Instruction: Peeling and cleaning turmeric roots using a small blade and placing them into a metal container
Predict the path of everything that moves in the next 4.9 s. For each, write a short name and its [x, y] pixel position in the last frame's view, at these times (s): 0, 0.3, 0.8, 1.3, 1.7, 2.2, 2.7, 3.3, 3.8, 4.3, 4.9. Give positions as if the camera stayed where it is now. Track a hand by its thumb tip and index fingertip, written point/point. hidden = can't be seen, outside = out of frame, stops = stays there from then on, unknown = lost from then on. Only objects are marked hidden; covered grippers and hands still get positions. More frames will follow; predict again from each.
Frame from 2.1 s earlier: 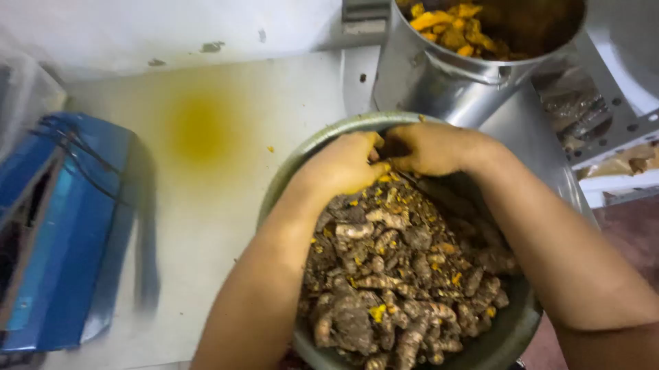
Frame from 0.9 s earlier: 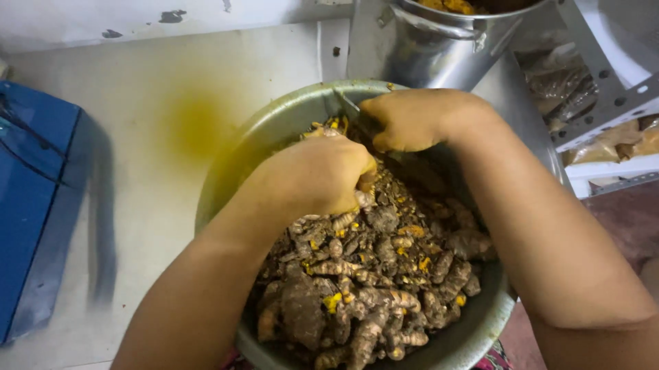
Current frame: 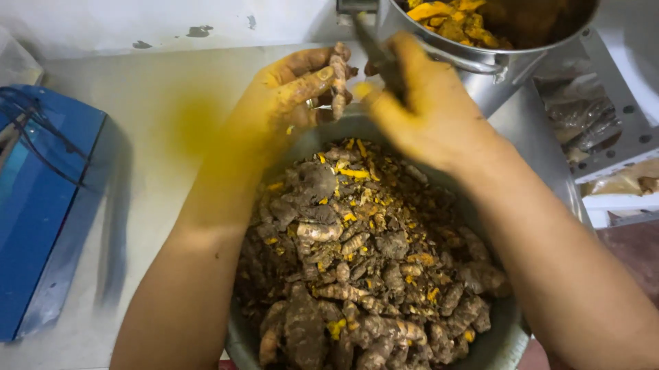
small knife: [377, 51] [348, 61] [343, 105] [339, 112] [359, 74] [360, 83] [350, 95] [352, 72] [351, 83] [341, 108] [345, 105]
slender turmeric root: [339, 82] [343, 86] [343, 94] [345, 95] [353, 100] [347, 102] [328, 93] [343, 97] stops
left hand: [329, 80]/[344, 58] [333, 79]/[339, 64] [341, 84]/[350, 68] [346, 88]/[359, 70] [346, 81]/[356, 76] [343, 82]/[345, 72] [325, 75]/[328, 58] [340, 72]/[346, 73] [338, 73]/[343, 73] [339, 70]/[343, 71] [334, 72]/[338, 72]
right hand: [364, 93]/[380, 59] [328, 125]/[366, 76] [328, 140]/[364, 115] [328, 137]/[361, 114] [334, 149]/[383, 94] [331, 145]/[380, 98] [345, 115]/[366, 98] [328, 141]/[375, 92] [322, 139]/[369, 99] [330, 138]/[367, 113] [332, 130]/[370, 111]

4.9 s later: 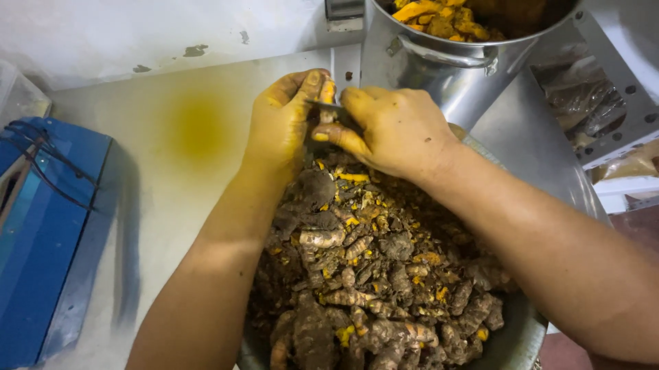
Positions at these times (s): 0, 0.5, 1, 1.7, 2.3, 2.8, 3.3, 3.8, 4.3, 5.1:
small knife: [332, 109] [330, 119] [336, 85] [321, 98] [323, 105] [328, 81] [325, 90] [313, 100] [333, 81] [330, 93]
slender turmeric root: [326, 102] [330, 106] [313, 99] [308, 104] [309, 103] [322, 108] [322, 115] [315, 111] [314, 102] [329, 90]
left hand: [319, 78]/[323, 77] [325, 80]/[329, 79] [312, 71]/[323, 66] [304, 61]/[316, 77] [304, 64]/[321, 65] [320, 78]/[324, 90] [319, 83]/[323, 92] [309, 74]/[319, 87] [314, 73]/[313, 65] [326, 89]/[328, 78]
right hand: [320, 135]/[358, 113] [323, 142]/[362, 123] [347, 103]/[335, 75] [335, 114]/[319, 61] [330, 118]/[319, 61] [341, 98]/[323, 58] [337, 106]/[320, 64] [332, 117]/[315, 67] [346, 97]/[340, 52] [343, 107]/[339, 47]

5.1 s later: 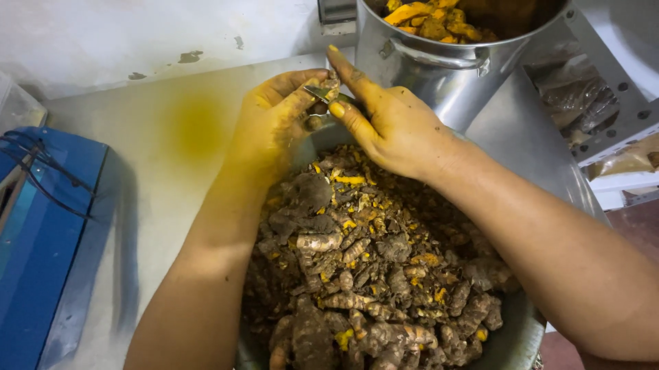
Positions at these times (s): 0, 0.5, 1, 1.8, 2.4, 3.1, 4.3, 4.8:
small knife: [324, 96] [326, 97] [324, 98] [334, 70] [329, 81] [328, 73] [338, 56] [344, 52]
slender turmeric root: [323, 92] [313, 99] [307, 107] [301, 79] [324, 74] [327, 72] [340, 74] [337, 85]
left hand: [320, 91]/[322, 80] [316, 91]/[316, 83] [308, 94]/[313, 92] [294, 73]/[310, 70] [319, 86]/[327, 62] [323, 85]/[329, 65] [333, 92]/[335, 74] [336, 90]/[344, 75]
right hand: [337, 109]/[332, 50] [332, 114]/[325, 57] [334, 111]/[315, 66] [343, 90]/[331, 51] [334, 95]/[338, 28] [337, 88]/[330, 34] [345, 72]/[332, 39] [353, 68]/[333, 44]

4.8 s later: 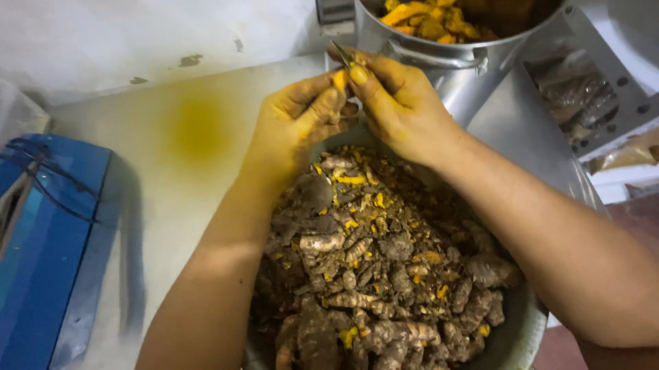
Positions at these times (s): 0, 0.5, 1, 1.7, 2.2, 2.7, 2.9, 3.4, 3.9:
small knife: [345, 58] [322, 97] [348, 82] [341, 91] [338, 95] [347, 88] [346, 89] [341, 95] [339, 98]
slender turmeric root: [338, 90] [288, 97] [312, 104] [324, 112] [320, 109] [317, 96] [318, 98] [321, 101] [327, 104]
left hand: [337, 96]/[345, 81] [285, 69]/[314, 63] [308, 72]/[337, 79] [323, 82]/[336, 86] [270, 64]/[337, 80] [269, 75]/[334, 61] [278, 70]/[348, 67] [293, 76]/[324, 125] [300, 66]/[328, 134]
right hand: [354, 75]/[333, 49] [332, 113]/[329, 120] [333, 99]/[353, 108] [329, 109]/[338, 111] [318, 118]/[338, 104] [317, 114]/[344, 101] [316, 115]/[346, 105] [325, 119]/[335, 100] [316, 119]/[336, 104]

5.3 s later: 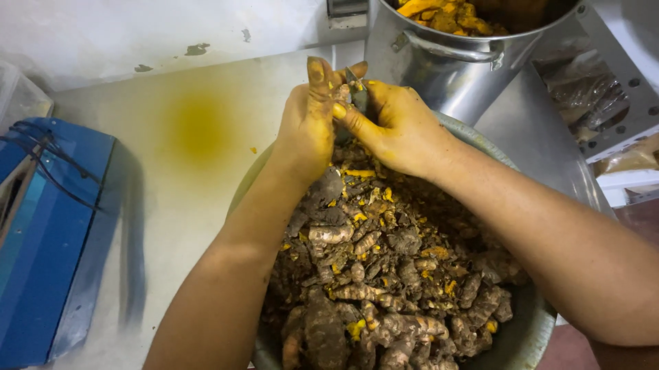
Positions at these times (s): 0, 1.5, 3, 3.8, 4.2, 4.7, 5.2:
small knife: [357, 92] [349, 108] [330, 119] [344, 110] [339, 115] [343, 130] [330, 131]
slender turmeric root: [345, 95] [348, 96] [329, 106] [323, 104] [323, 110] stops
left hand: [315, 67]/[372, 70] [335, 67]/[368, 100] [272, 52]/[363, 76] [319, 69]/[356, 62] [256, 47]/[359, 78] [251, 42]/[367, 82] [254, 36]/[370, 86]
right hand: [337, 111]/[357, 117] [333, 121]/[352, 142] [321, 134]/[345, 149] [327, 127]/[354, 126] [323, 135]/[349, 143] [320, 152]/[363, 159] [317, 146]/[331, 152]

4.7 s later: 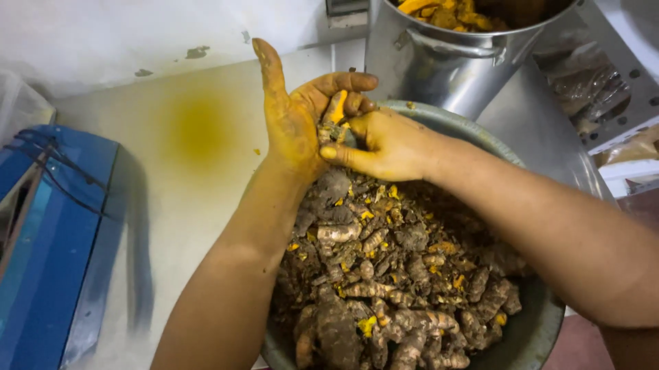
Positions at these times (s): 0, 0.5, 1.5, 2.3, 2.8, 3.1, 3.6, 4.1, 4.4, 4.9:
small knife: [346, 132] [334, 132] [343, 196] [363, 89] [359, 86] [355, 97] [359, 88] [365, 78] [369, 78] [364, 82]
slender turmeric root: [333, 115] [330, 113] [327, 102] [331, 94] [337, 100] [334, 103] [338, 105] [340, 102] [342, 102] [336, 104]
left hand: [256, 49]/[370, 84] [259, 43]/[373, 88] [322, 107]/[341, 67] [268, 37]/[350, 64] [267, 54]/[351, 67] [279, 54]/[344, 80] [270, 45]/[347, 77] [266, 51]/[352, 75] [266, 48]/[355, 73] [264, 55]/[348, 76]
right hand: [325, 154]/[367, 160] [322, 148]/[335, 153] [339, 211]/[366, 202] [341, 107]/[355, 99] [333, 106]/[355, 107] [338, 112]/[354, 126] [366, 114]/[361, 120] [369, 103]/[364, 111] [370, 100]/[361, 104] [364, 102]/[366, 114]

